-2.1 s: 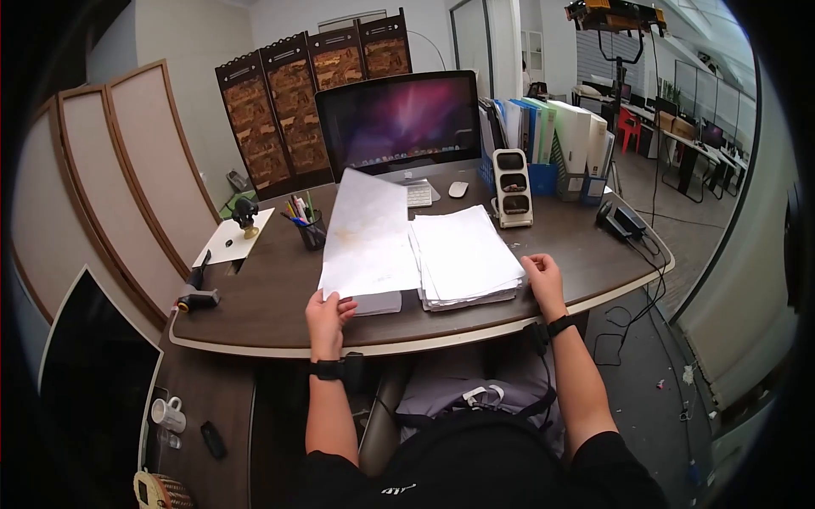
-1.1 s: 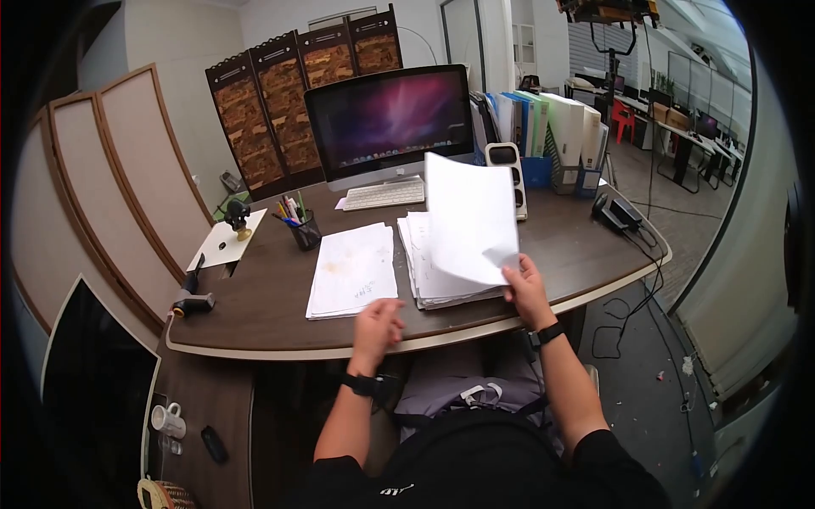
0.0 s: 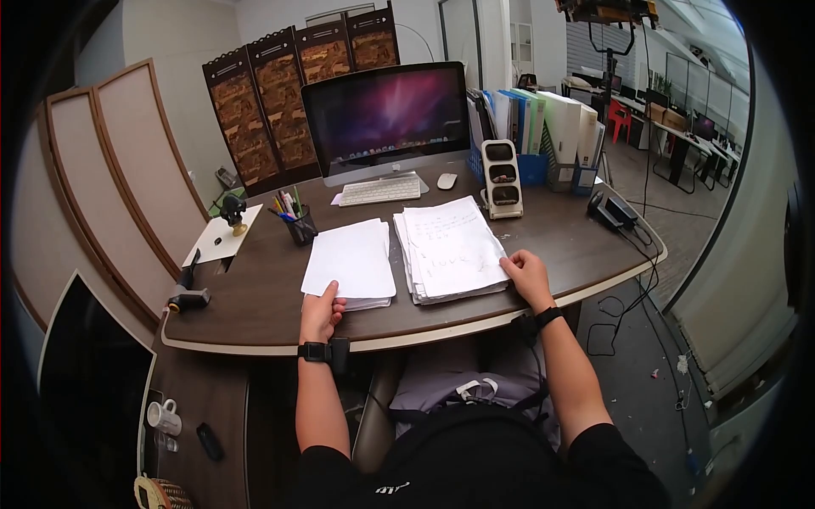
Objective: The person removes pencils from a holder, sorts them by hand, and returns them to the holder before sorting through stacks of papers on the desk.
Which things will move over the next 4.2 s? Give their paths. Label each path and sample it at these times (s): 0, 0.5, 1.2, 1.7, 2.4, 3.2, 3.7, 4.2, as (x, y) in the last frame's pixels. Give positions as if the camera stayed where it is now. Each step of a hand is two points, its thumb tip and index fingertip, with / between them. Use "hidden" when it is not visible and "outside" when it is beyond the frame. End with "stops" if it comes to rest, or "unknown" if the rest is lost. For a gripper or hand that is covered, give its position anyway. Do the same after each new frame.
sheet with faint handwritten lines: (455, 247) (463, 242) (437, 259) (372, 230) (350, 260) (346, 265) (346, 265) hidden
printed sheet with pie chart: hidden hidden hidden (453, 245) (460, 249) (467, 237) (419, 242) (350, 261)
left hand: (335, 282)/(336, 287) (351, 291)/(355, 289) (415, 296)/(418, 311) (349, 288)/(354, 289) (327, 293)/(324, 288) (326, 292)/(308, 290) (416, 296)/(421, 297) (336, 291)/(339, 288)
right hand: (503, 261)/(509, 265) (512, 256)/(511, 253) (480, 277)/(480, 273) (482, 270)/(490, 263) (507, 267)/(507, 248) (513, 260)/(511, 257) (470, 278)/(470, 268) (490, 270)/(506, 266)

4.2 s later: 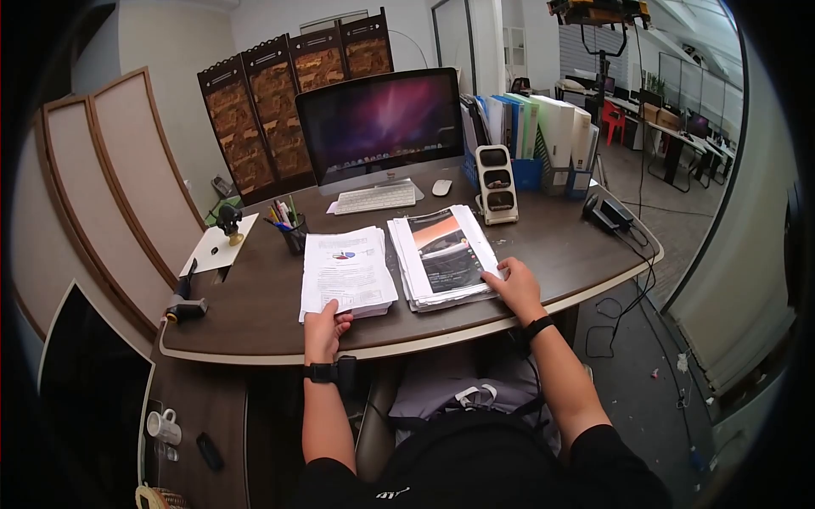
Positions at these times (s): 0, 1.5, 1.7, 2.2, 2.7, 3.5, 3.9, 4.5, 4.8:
sheet with dark and orange photo: (447, 255) (465, 252) (426, 253) (365, 252) (353, 267) (346, 274) (346, 274) hidden hidden
blank white sheet: hidden (445, 254) (445, 254) (445, 254) (445, 254) (454, 255) (452, 268) (356, 251) (345, 269)
left hand: (333, 299)/(336, 297) (336, 298)/(350, 306) (382, 310)/(386, 322) (340, 295)/(344, 299) (327, 295)/(324, 290) (317, 300)/(300, 294) (439, 320)/(446, 339) (347, 297)/(352, 296) (333, 297)/(338, 299)
right hand: (485, 276)/(502, 272) (506, 272)/(500, 269) (468, 282)/(466, 272) (480, 265)/(481, 264) (489, 273)/(500, 269) (506, 263)/(510, 256) (499, 297)/(496, 283) (488, 271)/(504, 266) (493, 273)/(507, 268)

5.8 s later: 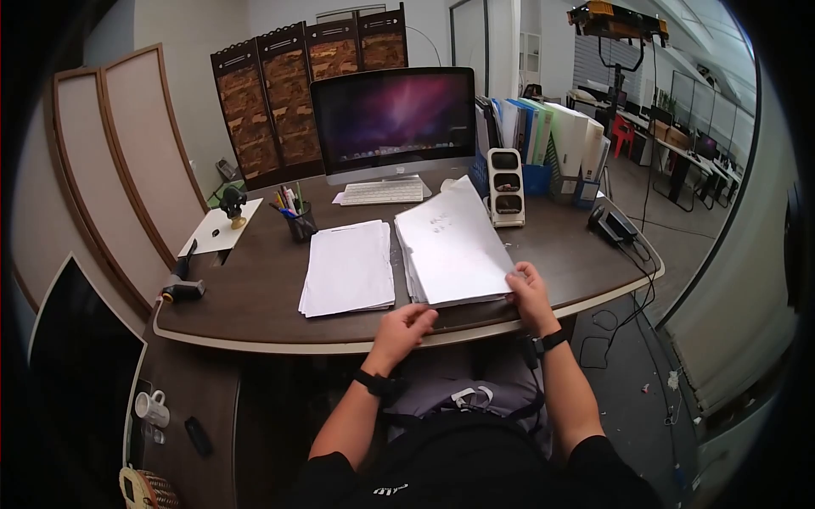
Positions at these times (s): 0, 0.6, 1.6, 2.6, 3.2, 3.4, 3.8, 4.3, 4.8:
sheet with black characters and faint red doodle: (453, 243) (434, 234) (428, 236) (349, 265) (352, 263) (353, 262) (346, 268) stops
sheet with red scribbles: hidden hidden (474, 262) (474, 262) (466, 256) (469, 256) (471, 260) (465, 267) (396, 254)
left hand: (431, 310)/(427, 322) (413, 303)/(411, 300) (407, 301)/(408, 299) (327, 294)/(327, 291) (326, 292)/(326, 289) (321, 291)/(323, 290) (294, 293)/(287, 287) (439, 305)/(448, 320) (366, 292)/(367, 287)
right hand: (508, 274)/(511, 269) (478, 286)/(479, 282) (500, 274)/(503, 262) (503, 272)/(506, 260) (504, 272)/(508, 258) (512, 272)/(511, 258) (517, 272)/(507, 267) (508, 285)/(499, 285) (503, 280)/(495, 274)

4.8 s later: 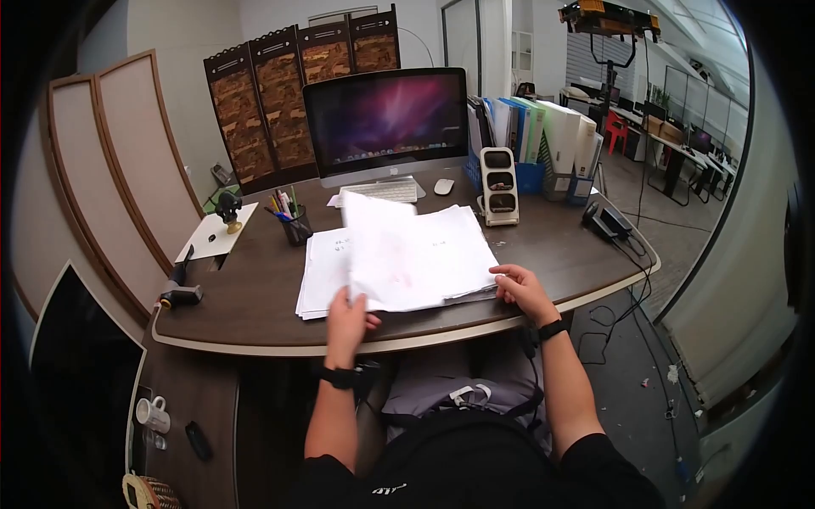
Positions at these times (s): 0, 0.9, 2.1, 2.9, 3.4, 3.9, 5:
sheet with red scribbles: (390, 255) (345, 266) (325, 257) hidden hidden hidden hidden
white sheet with small dark note: (452, 249) (452, 249) (396, 260) (347, 262) stops
left hand: (362, 293)/(363, 289) (306, 288)/(302, 287) (345, 282)/(343, 278) (307, 272)/(304, 273) (359, 302)/(344, 282) (431, 308)/(426, 304) (411, 294)/(411, 297)
right hand: (498, 278)/(490, 272) (492, 273)/(502, 272) (496, 263)/(503, 265) (489, 276)/(495, 270) (504, 269)/(507, 266) (505, 269)/(506, 270) (500, 271)/(499, 262)

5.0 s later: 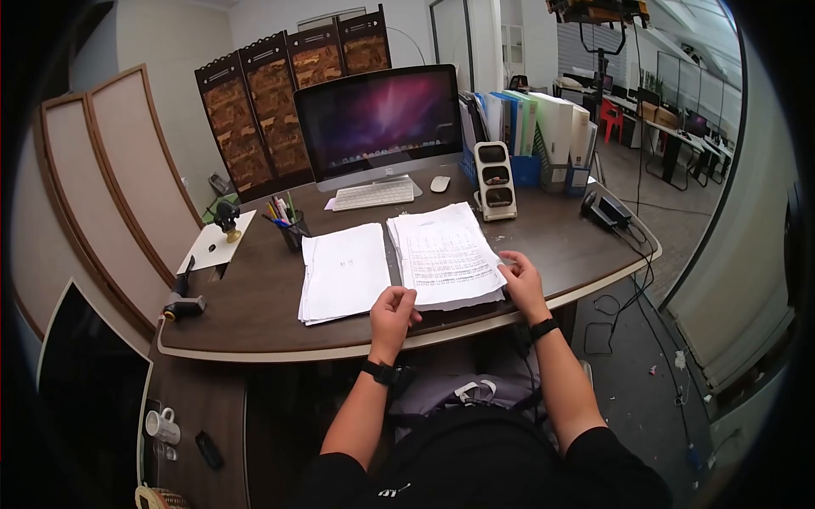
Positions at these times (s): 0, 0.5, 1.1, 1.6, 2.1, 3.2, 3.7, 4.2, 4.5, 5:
sheet with dense rows of notation: (448, 258) (444, 281) (356, 279) (351, 264) (341, 267) (341, 267) hidden hidden hidden hidden
white sheet with blue scribble: hidden (464, 239) (464, 239) (464, 239) (453, 255) (377, 239) (352, 265) stops
left hand: (411, 293)/(412, 296) (393, 317)/(397, 306) (298, 300)/(298, 290) (343, 303)/(319, 287) (404, 312)/(398, 292) (344, 291)/(345, 281) (316, 301)/(316, 293) (311, 299)/(303, 291) (334, 300)/(322, 289) (312, 293)/(308, 289)
right hand: (499, 266)/(499, 257) (499, 268)/(497, 268) (498, 267)/(497, 267) (498, 268)/(497, 270) (499, 275)/(491, 264) (484, 286)/(483, 278) (501, 269)/(496, 267) stops

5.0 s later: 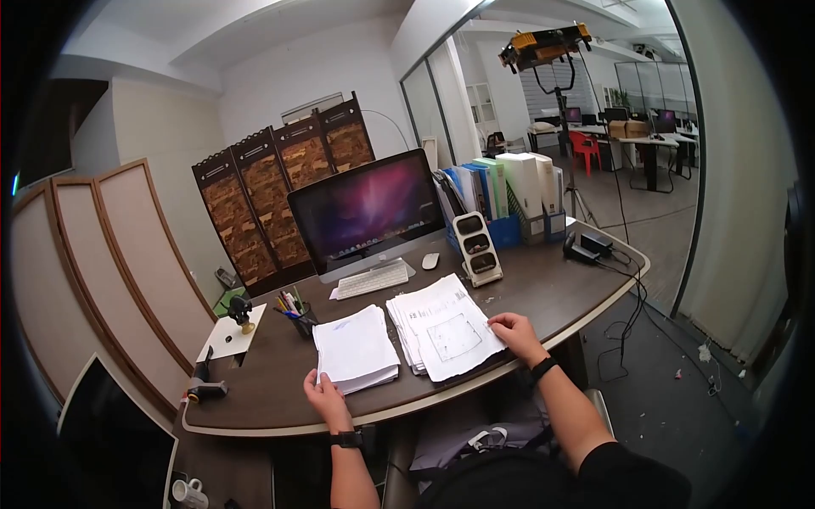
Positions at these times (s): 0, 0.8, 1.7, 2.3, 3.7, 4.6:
sheet with floor plan drawing: (452, 332) (446, 334) (366, 312) (353, 350) stops
white sheet with tiny faint mark: hidden hidden (441, 318) (441, 318) (446, 317) (459, 328)
left hand: (325, 373)/(321, 369) (427, 379)/(428, 368) (346, 367)/(345, 360) (326, 384)/(313, 377) (427, 359)/(412, 356) (421, 358)/(409, 349)
right hand: (492, 326)/(488, 323) (490, 324)/(490, 321) (488, 332)/(490, 317) (483, 334)/(493, 325) (491, 328)/(496, 329) (491, 349)/(483, 346)

